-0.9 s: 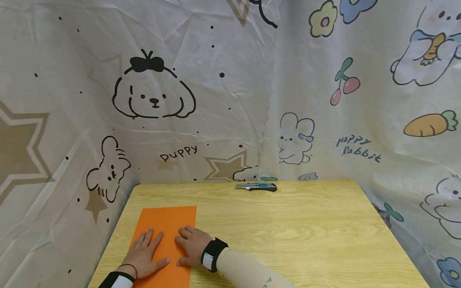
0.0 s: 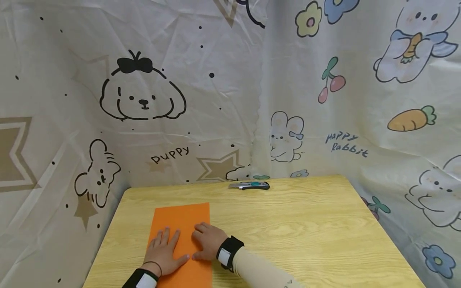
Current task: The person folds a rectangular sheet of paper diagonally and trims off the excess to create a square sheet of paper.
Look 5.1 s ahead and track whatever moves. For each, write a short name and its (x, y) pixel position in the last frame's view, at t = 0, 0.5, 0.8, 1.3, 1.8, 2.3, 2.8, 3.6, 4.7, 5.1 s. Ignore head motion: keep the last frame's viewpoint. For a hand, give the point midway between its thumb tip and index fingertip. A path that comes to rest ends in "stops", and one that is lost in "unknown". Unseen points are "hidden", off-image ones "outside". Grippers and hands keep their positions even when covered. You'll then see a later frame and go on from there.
orange sheet of paper: (181, 242) (214, 238) (235, 238) (239, 238) (239, 238) (239, 235) (236, 232) (235, 230) (234, 226) (234, 226)
left hand: (181, 238) (213, 234) (229, 239) (229, 242) (225, 257) (226, 256) (228, 258) (229, 258) (230, 253) (229, 250)
right hand: (189, 243) (220, 236) (240, 230) (245, 229) (242, 231) (227, 256) (227, 255) (230, 256) (232, 253) (232, 251)

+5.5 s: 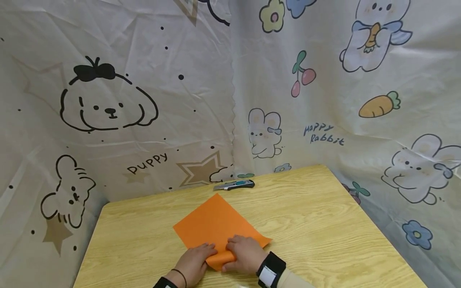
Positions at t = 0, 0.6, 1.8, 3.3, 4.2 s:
orange sheet of paper: (219, 229) (219, 228) (207, 225) stops
left hand: (211, 252) (214, 249) (213, 243) (207, 238) (208, 238)
right hand: (220, 254) (226, 247) (232, 224) (212, 241) (211, 239)

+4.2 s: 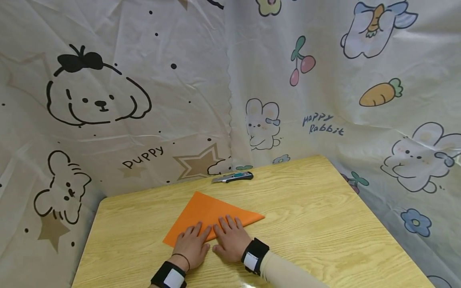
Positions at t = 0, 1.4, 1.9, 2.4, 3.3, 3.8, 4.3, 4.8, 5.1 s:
left hand: (207, 232) (210, 240) (210, 241) (213, 241) (214, 244) unknown
right hand: (210, 232) (208, 237) (209, 239) (214, 242) (219, 241) (223, 239) stops

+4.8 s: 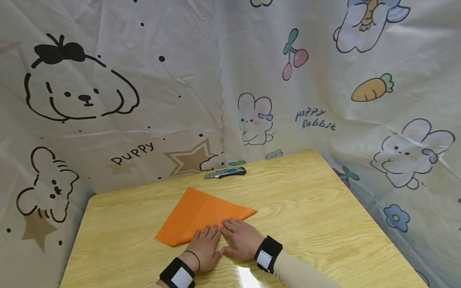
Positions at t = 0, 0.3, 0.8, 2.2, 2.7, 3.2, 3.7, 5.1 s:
orange sheet of paper: (200, 213) (200, 212) (200, 213) (200, 213) (200, 214) (199, 214) hidden (187, 216)
right hand: (217, 235) (217, 234) (226, 232) (238, 226) unknown

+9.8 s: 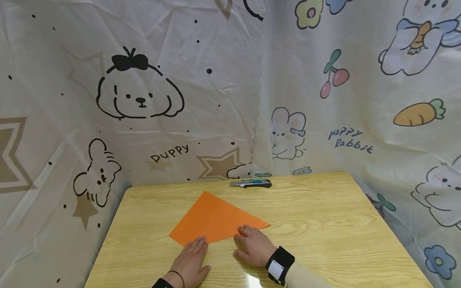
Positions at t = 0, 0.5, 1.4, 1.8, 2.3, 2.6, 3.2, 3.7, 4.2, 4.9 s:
left hand: (207, 250) (204, 251) (199, 251) (196, 253) (193, 254) (192, 254) (196, 245) (215, 237) (208, 226) (189, 215)

